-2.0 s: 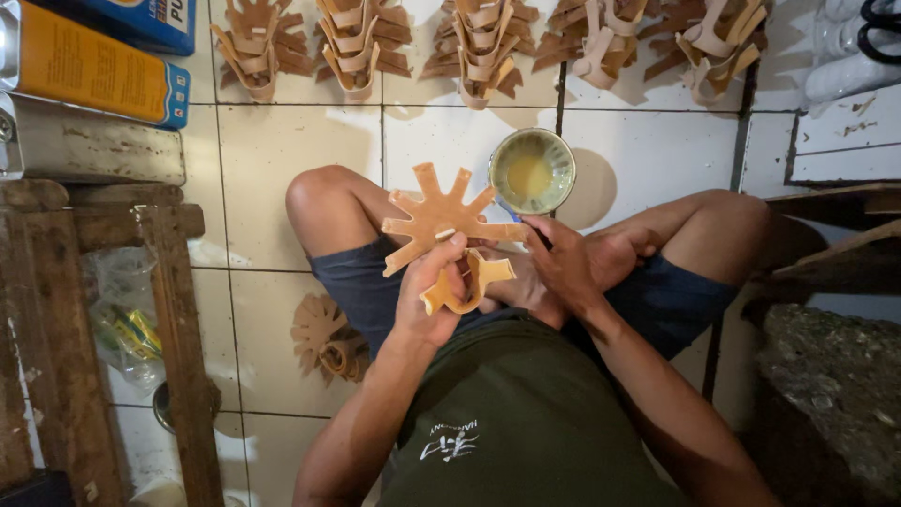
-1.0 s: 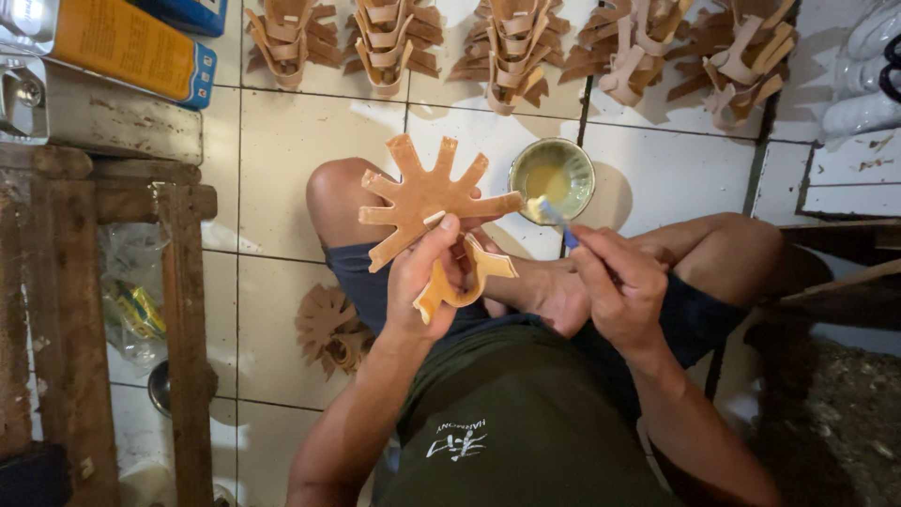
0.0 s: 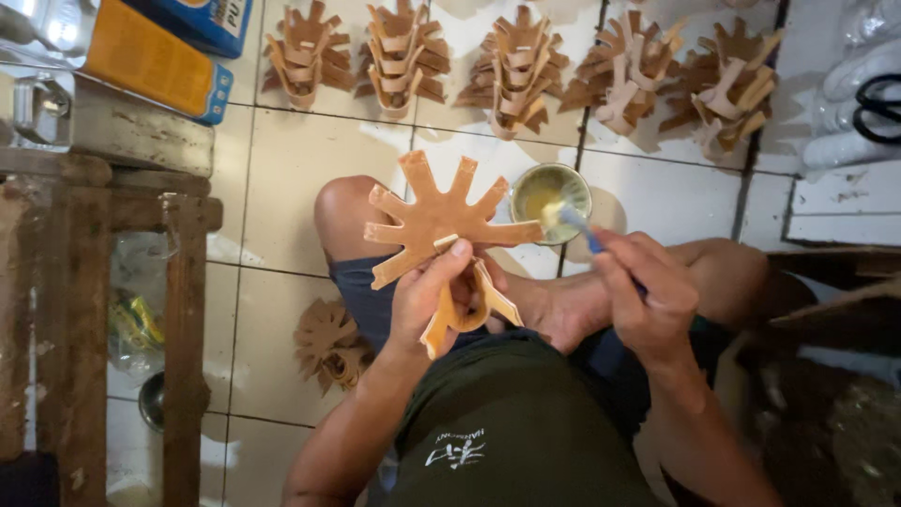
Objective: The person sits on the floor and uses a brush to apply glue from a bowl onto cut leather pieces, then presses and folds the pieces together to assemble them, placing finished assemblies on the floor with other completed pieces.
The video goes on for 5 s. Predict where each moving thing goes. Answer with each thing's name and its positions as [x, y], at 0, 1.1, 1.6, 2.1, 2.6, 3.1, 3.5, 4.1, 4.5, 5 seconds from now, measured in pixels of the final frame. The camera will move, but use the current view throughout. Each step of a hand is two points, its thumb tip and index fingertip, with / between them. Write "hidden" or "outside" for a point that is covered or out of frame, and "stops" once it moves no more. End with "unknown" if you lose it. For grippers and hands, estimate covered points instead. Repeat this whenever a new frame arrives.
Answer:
blue glue brush: [584, 231] [648, 218] [680, 198] [660, 189] [662, 208] [631, 264] [541, 281] [618, 214] [550, 139] outside
tan leather sandal upper: [446, 242] [378, 203] [465, 148] [473, 167] [470, 172] [482, 180] [522, 200] [570, 168] [493, 117] outside
left hand: [459, 244]/[493, 246] [421, 224]/[407, 186] [546, 160]/[531, 139] [551, 183]/[537, 160] [536, 189]/[527, 159] [500, 178]/[511, 173] [519, 194]/[558, 208] [385, 167]/[383, 150] [391, 147]/[391, 162] [349, 44]/outside
right hand: [597, 245]/[594, 223] [669, 249]/[670, 246] [700, 226]/[698, 200] [679, 217]/[680, 192] [679, 226]/[677, 211] [601, 264]/[610, 247] [545, 283]/[543, 252] [585, 211]/[585, 203] [518, 148]/[517, 152] outside

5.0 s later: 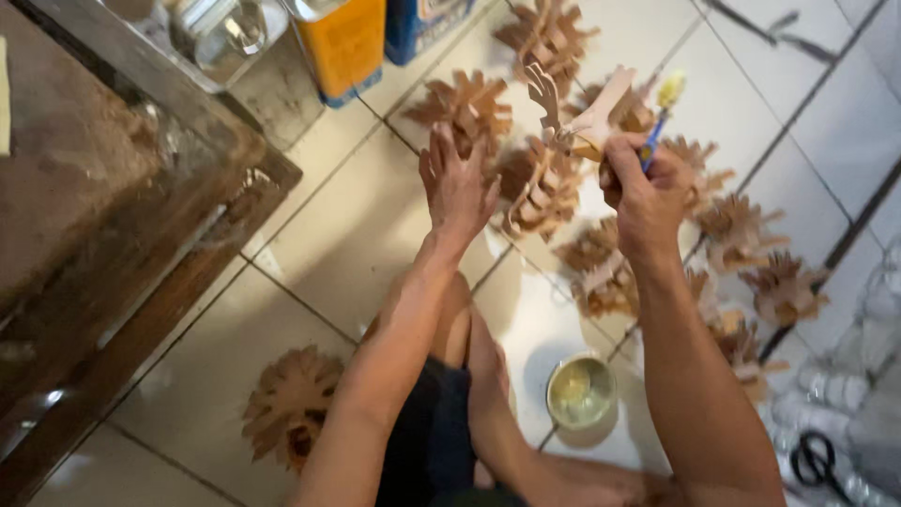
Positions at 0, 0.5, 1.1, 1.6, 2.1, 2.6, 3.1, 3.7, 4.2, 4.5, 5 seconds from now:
blue glue brush: [656, 131] [556, 66] [497, 100] [582, 182] [670, 413] [655, 430] [676, 434] [663, 435] [600, 431] [650, 477] outside
tan leather sandal upper: [580, 120] [525, 69] [487, 87] [490, 95] stops
tan leather sandal upper: hidden hidden hidden hidden hidden hidden hidden [371, 233] [469, 363] [577, 455] [587, 497]
small pile of leather cutouts: [293, 406] [293, 406] [293, 406] [293, 406] [293, 406] [296, 383] [315, 302] [368, 232] [353, 234] stops
left hand: [499, 178]/[486, 118] [470, 174]/[462, 124] [482, 163]/[462, 91] [501, 145]/[488, 106] [432, 265]/[416, 228] [327, 411]/[300, 378] [355, 343]/[325, 305] [396, 241]/[400, 231] [465, 344]/[480, 317] [589, 442]/[597, 413] outside/[595, 505]
right hand: [616, 139]/[604, 155] [536, 81]/[533, 100] [492, 114]/[491, 125] [558, 178]/[550, 175] [648, 408]/[643, 397] [636, 417]/[629, 408] [507, 344]/[467, 336] [644, 417]/[639, 407] [577, 415]/[579, 395] [612, 458]/[604, 449] [624, 487]/[617, 477]

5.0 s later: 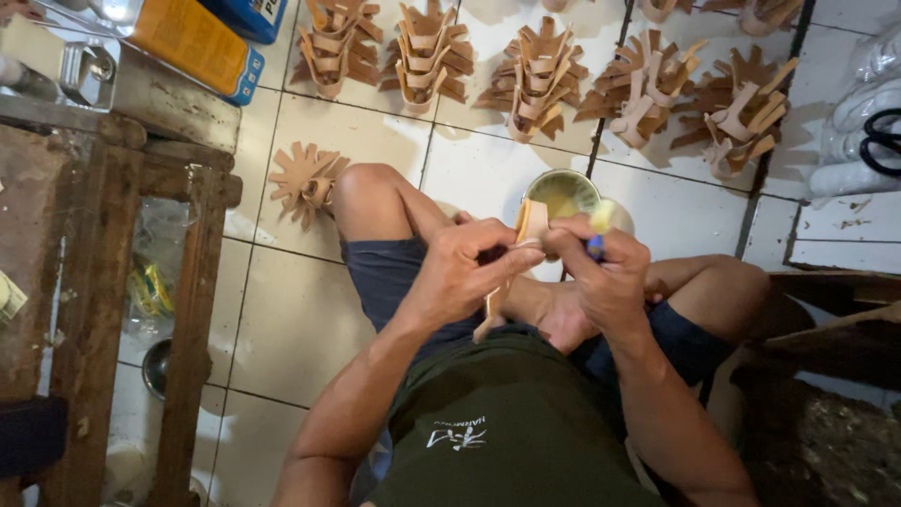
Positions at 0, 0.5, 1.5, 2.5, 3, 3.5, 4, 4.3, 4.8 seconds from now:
blue glue brush: [597, 237] [676, 251] [605, 253] [576, 269] [588, 261] [573, 260] [593, 221] [564, 216] [776, 227]
tan leather sandal upper: [518, 253] [581, 257] [521, 322] [521, 322] [501, 308] [498, 309] [480, 288] [455, 272] [473, 269]
left hand: [533, 258]/[523, 255] [501, 266]/[532, 239] [526, 281]/[536, 259] [547, 274]/[546, 273] [510, 244]/[515, 236] [507, 250]/[516, 241] [472, 252]/[467, 221] [438, 245]/[433, 222] [470, 225]/[481, 209]
right hand: [557, 232]/[552, 229] [612, 255]/[611, 251] [557, 256]/[558, 250] [543, 271]/[560, 267] [599, 286]/[589, 256] [593, 283]/[589, 255] [611, 244]/[611, 230] [573, 230]/[578, 232] [785, 267]/[791, 247]

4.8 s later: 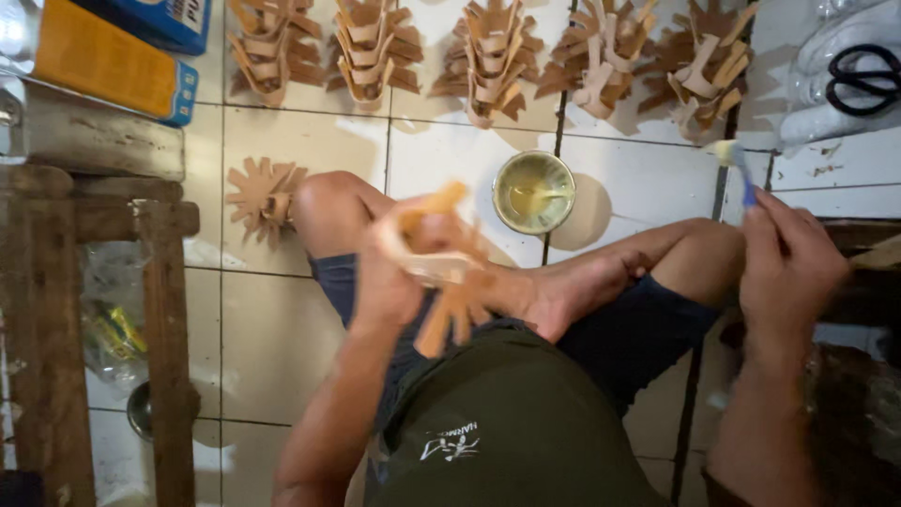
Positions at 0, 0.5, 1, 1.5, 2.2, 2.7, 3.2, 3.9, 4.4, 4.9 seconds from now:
blue glue brush: [745, 180] [581, 217] [602, 190] [611, 226] [591, 243] [607, 233] [570, 249] [592, 228] [623, 218] [539, 197]
tan leather sandal upper: [439, 268] [485, 292] [500, 296] [496, 286] [498, 301] [492, 286] [487, 306] [503, 296] [525, 269] [426, 268]
left hand: [429, 222]/[440, 203] [490, 242]/[500, 212] [509, 258]/[516, 226] [492, 279]/[500, 253] [489, 301]/[512, 272] [491, 290]/[506, 265] [492, 331]/[516, 295] [498, 297]/[530, 279] [431, 259]/[460, 232] [428, 283]/[429, 230]
right hand: [758, 220]/[762, 199] [604, 240]/[595, 219] [624, 220]/[620, 199] [631, 249]/[625, 230] [608, 260]/[601, 240] [634, 250]/[631, 234] [609, 255]/[602, 238] [631, 245]/[624, 228] [590, 242]/[593, 240] [551, 206]/[547, 198]

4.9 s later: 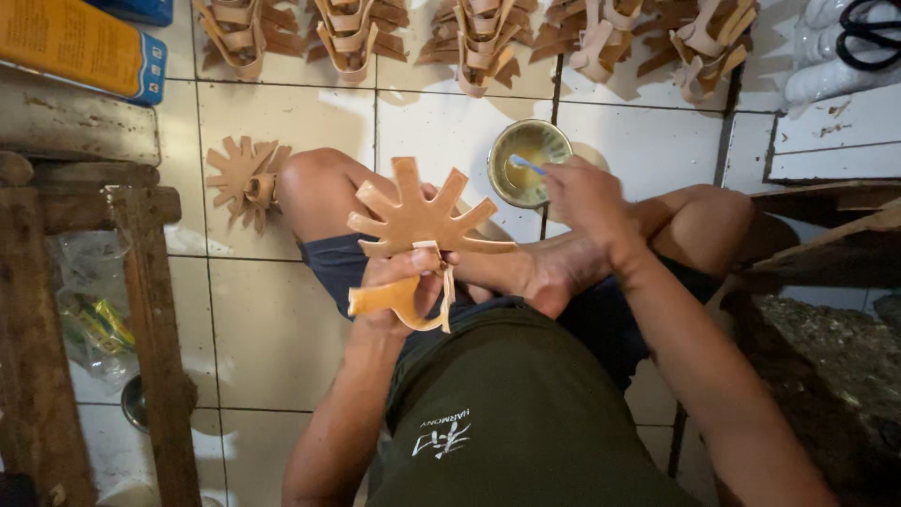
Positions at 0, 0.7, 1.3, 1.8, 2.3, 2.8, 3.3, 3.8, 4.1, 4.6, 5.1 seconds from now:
blue glue brush: [534, 168] [733, 175] [572, 188] [586, 196] [631, 188] [581, 212] [584, 209] [593, 227] [556, 164] [623, 186] [605, 210]
tan leather sandal upper: [420, 246] [482, 245] [480, 265] [475, 246] [460, 232] [469, 234] [460, 206] [455, 205] [443, 225] [407, 218] [437, 210]
left hand: [423, 262]/[422, 206] [501, 240]/[504, 227] [498, 273]/[516, 220] [485, 236]/[495, 174] [458, 210]/[493, 191] [458, 216]/[485, 187] [467, 194]/[507, 188] [459, 197]/[499, 206] [453, 225]/[487, 215] [431, 222]/[445, 204] [492, 224]/[478, 198]
right hand: [546, 176]/[542, 169] [749, 206]/[743, 196] [604, 212]/[598, 189] [614, 221]/[604, 195] [647, 218]/[640, 195] [611, 233]/[602, 216] [608, 235]/[604, 215] [609, 239]/[610, 215] [571, 182]/[568, 163] [647, 212]/[644, 200] [628, 232]/[625, 213]

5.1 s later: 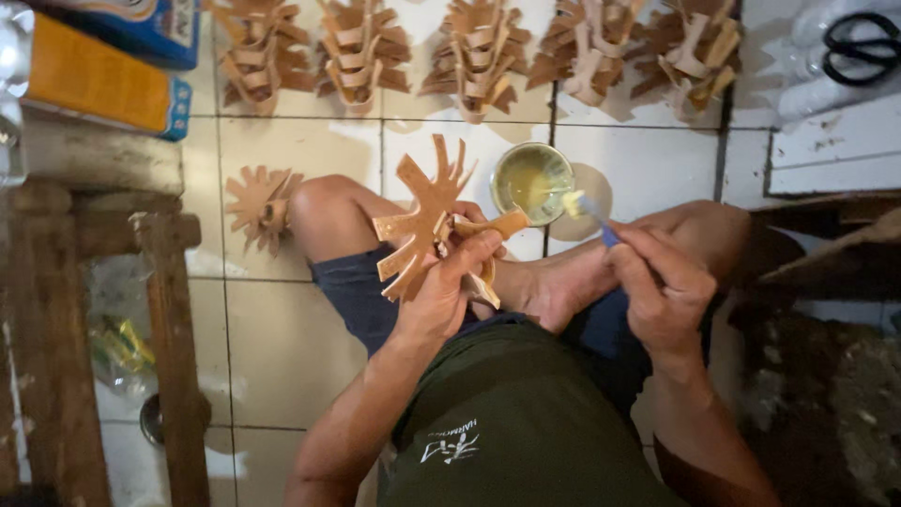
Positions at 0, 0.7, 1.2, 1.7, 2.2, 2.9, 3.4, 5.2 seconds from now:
blue glue brush: [600, 225] [563, 245] [582, 256] [509, 284] [502, 289] [528, 292] [489, 298] outside
tan leather sandal upper: [439, 230] [436, 233] [450, 222] [458, 225] [458, 223] [457, 223] [462, 218] outside
left hand: [491, 241]/[477, 218] [485, 245]/[470, 225] [477, 230]/[480, 220] [478, 224]/[491, 227] [473, 219]/[482, 202] [464, 216]/[477, 201] [467, 204]/[498, 209] unknown
right hand: [624, 246]/[619, 228] [584, 252]/[578, 235] [567, 255]/[574, 237] [500, 292]/[502, 259] [495, 295]/[497, 266] [512, 292]/[511, 277] [499, 298]/[489, 271] outside

